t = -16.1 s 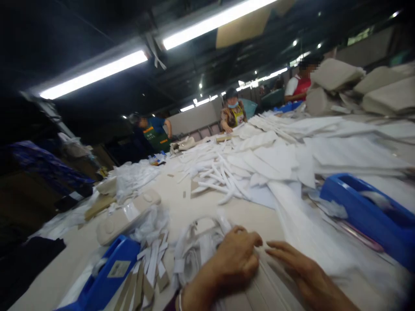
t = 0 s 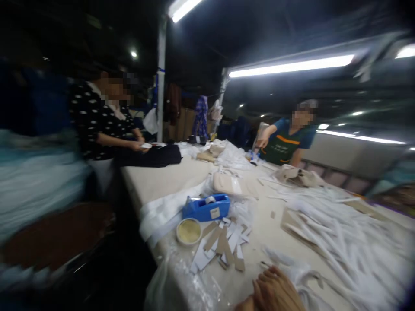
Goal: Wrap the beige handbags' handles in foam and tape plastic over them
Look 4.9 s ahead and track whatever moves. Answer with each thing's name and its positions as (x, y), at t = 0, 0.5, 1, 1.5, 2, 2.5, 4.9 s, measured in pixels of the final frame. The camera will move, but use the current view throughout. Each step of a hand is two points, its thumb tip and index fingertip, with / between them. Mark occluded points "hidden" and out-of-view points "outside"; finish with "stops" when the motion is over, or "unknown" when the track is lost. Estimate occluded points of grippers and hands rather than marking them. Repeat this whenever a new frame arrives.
beige handbag with wrapped handles: (298, 292) outside outside stops
clear plastic bag: (178, 281) (178, 281) (178, 281) outside outside outside hidden

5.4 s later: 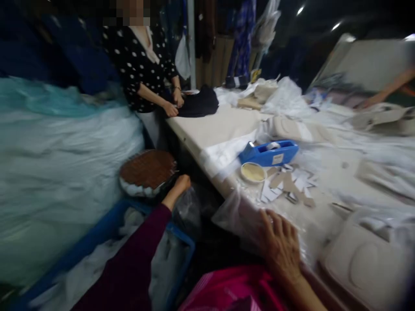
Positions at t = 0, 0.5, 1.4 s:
clear plastic bag: (188, 210) (162, 213) (130, 133)
left hand: (200, 178)/(198, 176) (163, 143)/(162, 143) unknown
right hand: (260, 229)/(259, 213) (265, 233)/(263, 218) (242, 251)/(237, 211)

